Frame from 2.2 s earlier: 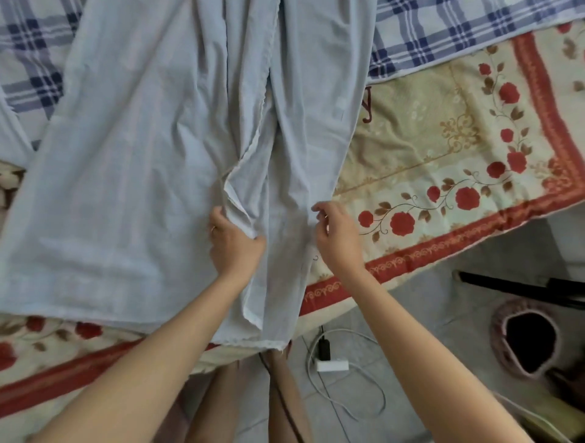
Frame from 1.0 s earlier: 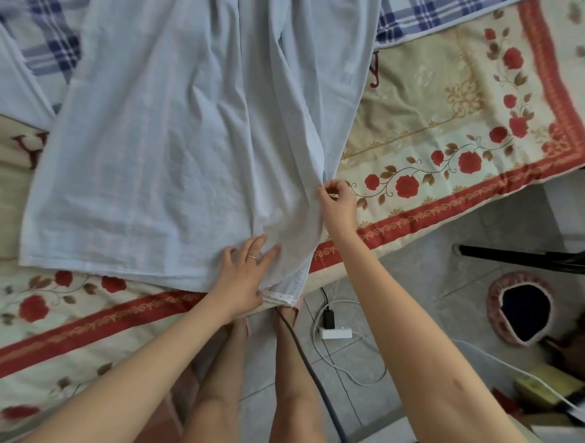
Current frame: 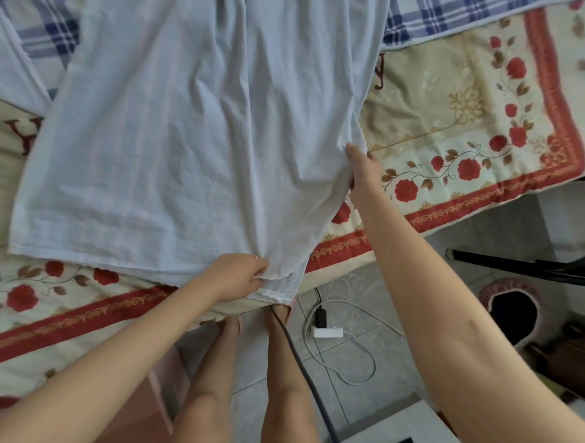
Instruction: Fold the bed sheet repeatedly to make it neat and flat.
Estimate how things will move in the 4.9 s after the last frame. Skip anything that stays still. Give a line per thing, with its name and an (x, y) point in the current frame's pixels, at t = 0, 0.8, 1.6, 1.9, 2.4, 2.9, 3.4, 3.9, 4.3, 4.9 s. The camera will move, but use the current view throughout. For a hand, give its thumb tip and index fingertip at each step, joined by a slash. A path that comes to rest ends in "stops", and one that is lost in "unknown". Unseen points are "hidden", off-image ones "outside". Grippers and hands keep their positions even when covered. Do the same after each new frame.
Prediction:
light blue bed sheet: (206, 132) (213, 134) (209, 114) (217, 112) (210, 118) (219, 119) (213, 120) (195, 112) (190, 102) (188, 117)
left hand: (259, 275)/(255, 274) (138, 277)/(158, 244) (36, 217)/(62, 208) (54, 197)/(57, 208) outside/(15, 227) (46, 244)/(29, 201) outside/(23, 216) outside outside outside
right hand: (346, 144)/(348, 148) (264, 238)/(256, 239) (279, 239)/(291, 235) (273, 238)/(288, 243) (278, 238)/(292, 242) (278, 237)/(285, 243) (279, 238)/(290, 242) (283, 240)/(283, 244) (285, 243)/(294, 250) (274, 263)/(284, 259)

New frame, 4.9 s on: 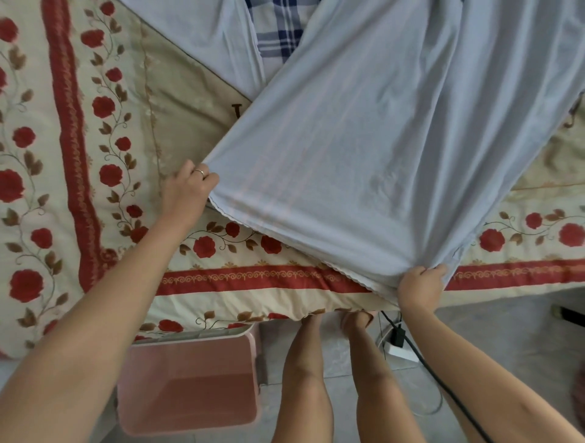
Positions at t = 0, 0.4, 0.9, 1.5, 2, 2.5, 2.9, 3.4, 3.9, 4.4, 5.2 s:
light blue bed sheet: (407, 128) (405, 118) (395, 113) (402, 123) (412, 119) (395, 121) (398, 126) (404, 128) (421, 122) (408, 122) (399, 121)
left hand: (182, 190)/(202, 185) (194, 198)/(210, 190) (184, 194)/(196, 183) (283, 226)/(275, 230) (444, 263)/(432, 237) (421, 269)/(429, 244) (439, 272)/(446, 255) (407, 286)/(425, 269) (373, 173)/(360, 162) (304, 97)/(298, 94) (367, 177)/(353, 154)
right hand: (429, 273)/(433, 272) (428, 262)/(435, 262) (435, 256)/(442, 265) (423, 263)/(427, 267) (514, 156)/(503, 166) (531, 156)/(526, 156) (555, 114)/(545, 124) (496, 195)/(497, 189) (478, 197)/(484, 199) (481, 197)/(482, 197) (500, 212)/(502, 212)

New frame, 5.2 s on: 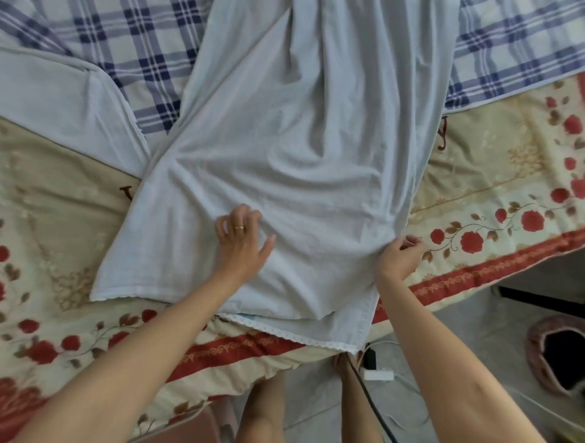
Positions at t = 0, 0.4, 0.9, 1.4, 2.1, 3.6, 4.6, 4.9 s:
light blue bed sheet: (297, 169) (288, 181) (312, 159) (315, 99) (323, 35) (329, 16) outside outside
left hand: (271, 237)/(253, 217) (277, 334)/(298, 322) (325, 283)/(322, 263) (299, 114)/(246, 75) (326, 59)/(241, 72) (325, 67)/(248, 69) (452, 58)/(442, 42) (457, 68)/(447, 48)
right hand: (404, 240)/(406, 238) (394, 240)/(396, 239) (409, 210)/(411, 193) (337, 72)/(355, 36) (344, 43)/(362, 15) outside outside outside

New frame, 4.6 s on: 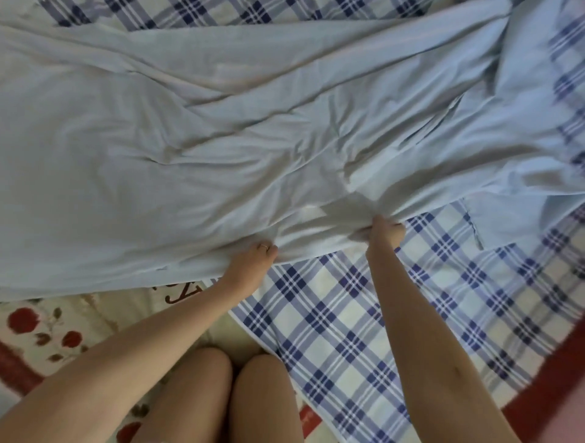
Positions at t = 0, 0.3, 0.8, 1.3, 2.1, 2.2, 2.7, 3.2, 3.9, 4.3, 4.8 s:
light blue bed sheet: (279, 146) (281, 147) (267, 144) (222, 148) (209, 153) (199, 158) (168, 169) (183, 162) (170, 158) (148, 137) (132, 145)
left hand: (251, 269)/(266, 252) (248, 279)/(264, 261) (232, 233)/(229, 234) (201, 251)/(195, 262) (101, 278)/(101, 285) (95, 274)/(80, 283) (27, 291)/(10, 298) (166, 255)/(109, 210) (200, 204)/(115, 170) (197, 198)/(109, 171) (195, 199)/(105, 171)
right hand: (374, 221)/(378, 225) (378, 234)/(390, 212) (308, 206)/(317, 208) (328, 214)/(334, 226) (331, 240)/(358, 232) (302, 236)/(319, 207) (211, 254)/(198, 226) (287, 195)/(318, 170) (220, 60)/(226, 61) outside outside/(148, 9)

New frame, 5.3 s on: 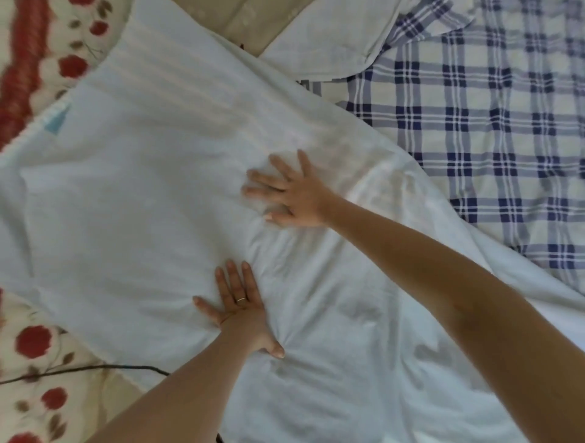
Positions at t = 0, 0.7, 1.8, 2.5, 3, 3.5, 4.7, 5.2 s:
light blue bed sheet: (270, 251) (266, 260) (388, 341) (391, 358) (408, 364) (435, 394) (513, 438) outside
left hand: (287, 353)/(232, 265) (285, 358)/(230, 266) outside outside outside outside outside outside
right hand: (270, 211)/(251, 181) (385, 166)/(409, 148) outside outside outside outside outside outside

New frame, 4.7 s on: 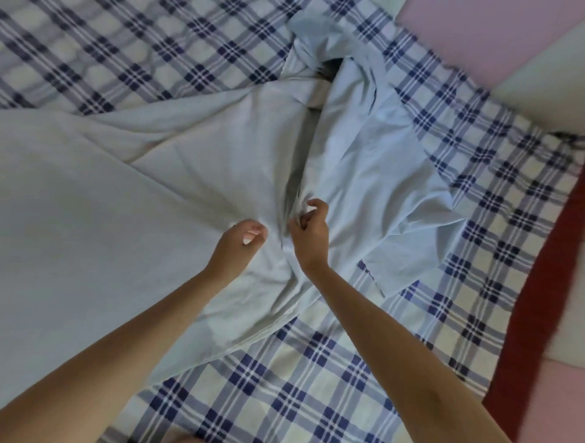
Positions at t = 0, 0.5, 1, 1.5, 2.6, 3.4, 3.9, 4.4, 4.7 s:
light blue bed sheet: (197, 215) (217, 210) (219, 212) (210, 210) (210, 224) (211, 221) (220, 217) (222, 210) (217, 213)
left hand: (264, 234)/(265, 233) (307, 204)/(322, 185) (315, 252)/(345, 236) (252, 301)/(236, 235) (294, 309)/(294, 307) (279, 325)/(292, 299) (275, 285)/(280, 282) (270, 266)/(273, 265) (265, 264)/(269, 263)
right hand: (299, 218)/(309, 207) (328, 225)/(326, 213) (351, 208)/(355, 192) (397, 216)/(392, 217) (342, 240)/(353, 247) (349, 258)/(351, 259) (364, 234)/(373, 253) (351, 250)/(353, 243) (345, 240)/(343, 237)

